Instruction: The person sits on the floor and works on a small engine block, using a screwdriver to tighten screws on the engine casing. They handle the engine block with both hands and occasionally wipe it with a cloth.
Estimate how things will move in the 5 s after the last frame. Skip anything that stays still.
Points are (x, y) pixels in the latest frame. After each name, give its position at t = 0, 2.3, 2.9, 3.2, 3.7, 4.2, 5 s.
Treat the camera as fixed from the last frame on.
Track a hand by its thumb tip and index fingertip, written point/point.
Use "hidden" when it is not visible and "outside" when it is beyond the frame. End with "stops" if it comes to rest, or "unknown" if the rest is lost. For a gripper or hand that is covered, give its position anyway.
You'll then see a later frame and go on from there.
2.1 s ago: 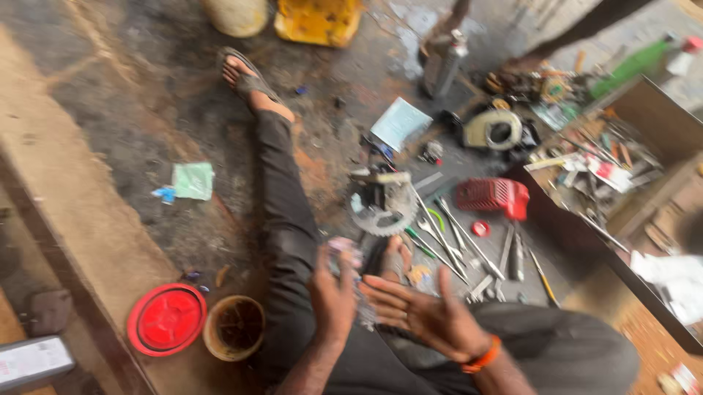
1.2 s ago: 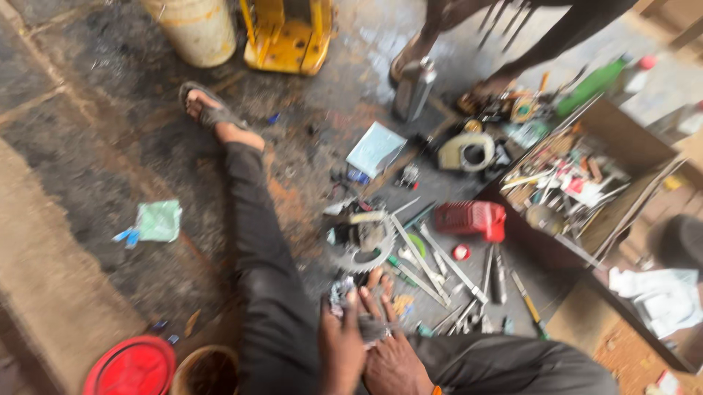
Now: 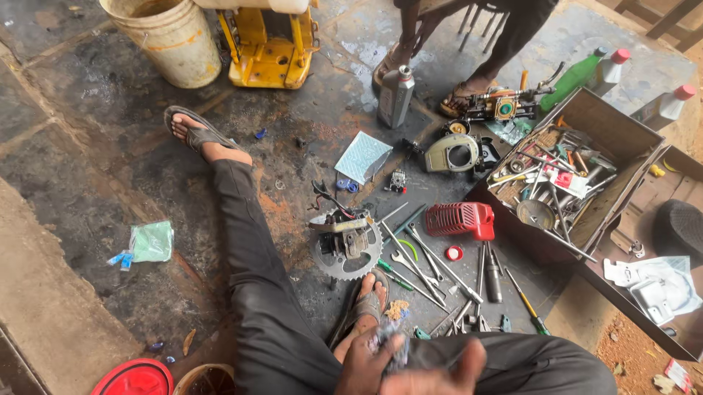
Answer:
grey-blue wiping rag: (389, 345) hidden hidden hidden hidden hidden (434, 288)
left hand: (397, 335)/(393, 326) outside outside outside outside (181, 390)/(197, 387) (450, 341)/(470, 304)
right hand: (397, 370)/(364, 342) (15, 244)/(67, 187) (187, 264)/(208, 229) (266, 289)/(281, 269) (327, 307)/(334, 297) (328, 303)/(330, 299) (488, 318)/(445, 303)

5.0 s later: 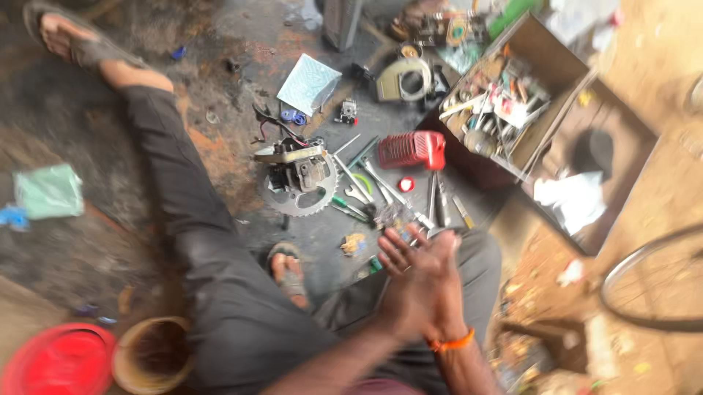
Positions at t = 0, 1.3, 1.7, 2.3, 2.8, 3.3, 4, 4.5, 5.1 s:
grey-blue wiping rag: (390, 217) (430, 196) stops
handful of small dark screws: hidden (339, 281) (309, 270) (310, 269) (309, 267) (318, 273) (318, 263) (313, 269) (302, 273)
teal T-handle hex key: (376, 263) (376, 263) (376, 263) (376, 263) (376, 263) (376, 263) (376, 263) (388, 242) (485, 304)
left hand: (422, 260)/(434, 225) (328, 264)/(335, 260) (305, 253)/(314, 252) (310, 252)/(315, 247) (314, 250)/(321, 245) (319, 250)/(324, 253) (324, 242)/(324, 245) (320, 248)/(321, 250) (301, 254)/(304, 253)
right hand: (449, 237)/(407, 228) (359, 258)/(351, 255) (354, 232)/(351, 234) (342, 192)/(336, 193) (335, 185)/(329, 182) (328, 259)/(328, 248) (384, 244)/(384, 229) (384, 252)/(391, 243) (474, 307)/(474, 306)

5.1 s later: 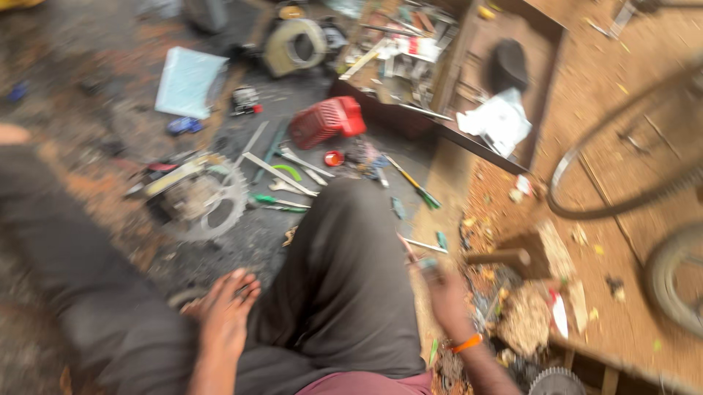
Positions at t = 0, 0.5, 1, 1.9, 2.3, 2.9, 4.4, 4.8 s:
handful of small dark screws: (242, 292) (223, 311) (225, 313) (227, 308) (233, 307) (248, 292) (198, 322) (205, 313)
teal T-handle screwdriver: (398, 206) (398, 206) (398, 206) (398, 206) (397, 204) (447, 224) (281, 288) (248, 301)
teal T-handle hex key: (426, 266) (425, 297) (349, 206) stops
teal T-handle hex key: (442, 239) (442, 239) (441, 230) (447, 221) (447, 221) hidden hidden hidden
left hand: (233, 275)/(238, 270) (216, 288)/(219, 289) (219, 287)/(221, 290) (219, 283)/(227, 284) (225, 282)/(232, 283) (229, 268)/(246, 268) (177, 304)/(197, 299) (187, 296)/(201, 289)
right hand: (424, 266)/(426, 264) (428, 287)/(415, 287) (440, 219)/(443, 216) (455, 210)/(460, 208) (394, 199)/(407, 196) (453, 218)/(443, 212) (272, 307)/(261, 290) (268, 325)/(242, 327)

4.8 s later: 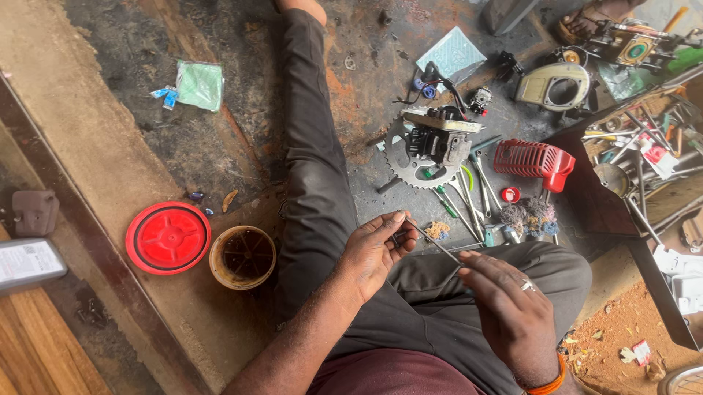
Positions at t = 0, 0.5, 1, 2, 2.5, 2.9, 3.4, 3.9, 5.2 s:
teal T-handle screwdriver: (450, 256) (441, 250) (441, 197) (473, 171) (460, 182) (459, 176) (459, 174) (461, 174) (463, 182)
left hand: (397, 215)/(406, 217) (403, 212)/(409, 217) (422, 167)/(426, 170) (417, 174)/(414, 175) (440, 160)/(450, 171) (441, 145)/(449, 168) (441, 155)/(449, 169) (440, 158)/(450, 171) (444, 163)/(451, 175)
right hand: (472, 287)/(466, 273) (476, 289)/(447, 266) (450, 237)/(432, 211) (447, 189)/(453, 149) (432, 189)/(460, 149) (461, 210)/(424, 169) (457, 197)/(460, 129) (449, 176)/(463, 140) (489, 202)/(437, 169)

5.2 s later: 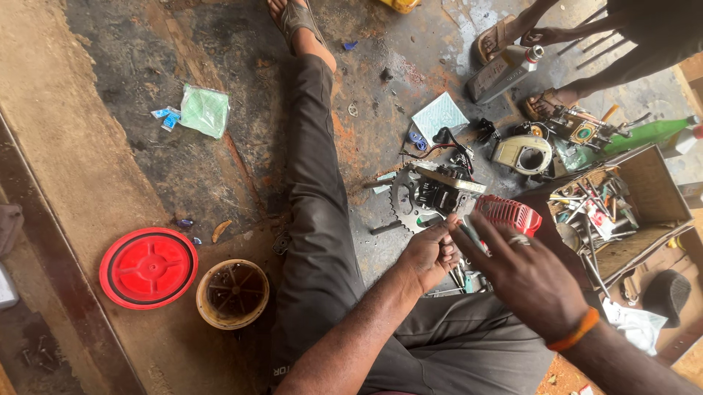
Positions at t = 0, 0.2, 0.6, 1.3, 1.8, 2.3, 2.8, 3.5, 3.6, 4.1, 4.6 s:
teal T-handle screwdriver: (471, 236) (468, 229) (464, 229) (478, 224) (504, 223) (488, 232) (485, 240) (492, 246) (484, 240) stops
left hand: (450, 216)/(455, 228) (450, 211)/(446, 230) (444, 208)/(452, 221) (420, 173)/(425, 157) (419, 195)/(412, 179) (440, 226)/(414, 173) (436, 216)/(416, 176) (432, 217)/(409, 182) (433, 216)/(410, 180) stops
right hand: (497, 257)/(454, 223) (477, 261)/(453, 217) (449, 237)/(454, 215) (473, 235)/(469, 220) (506, 236)/(495, 198) (504, 251)/(497, 209) (474, 247)/(478, 216) (473, 268)/(496, 211) (479, 269)/(481, 230) (476, 272)/(490, 225) (474, 270)/(477, 227)

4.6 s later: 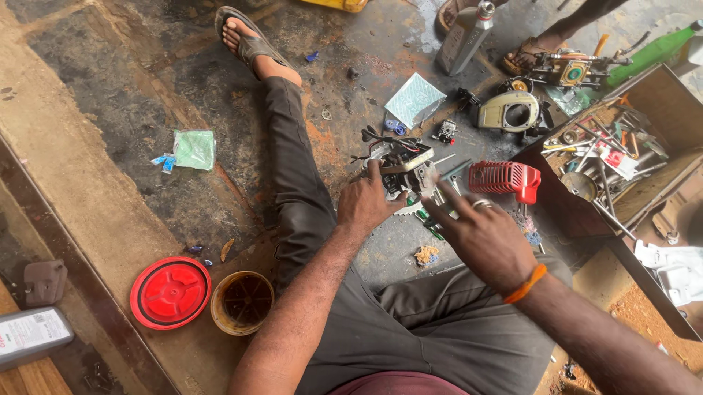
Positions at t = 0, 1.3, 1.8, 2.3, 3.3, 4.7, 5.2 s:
right hand: (441, 235)/(426, 192) (441, 198)/(447, 180) (444, 199)/(459, 174) (433, 223)/(451, 175) (439, 205)/(458, 179) (430, 203)/(442, 181) (450, 201)/(447, 185)

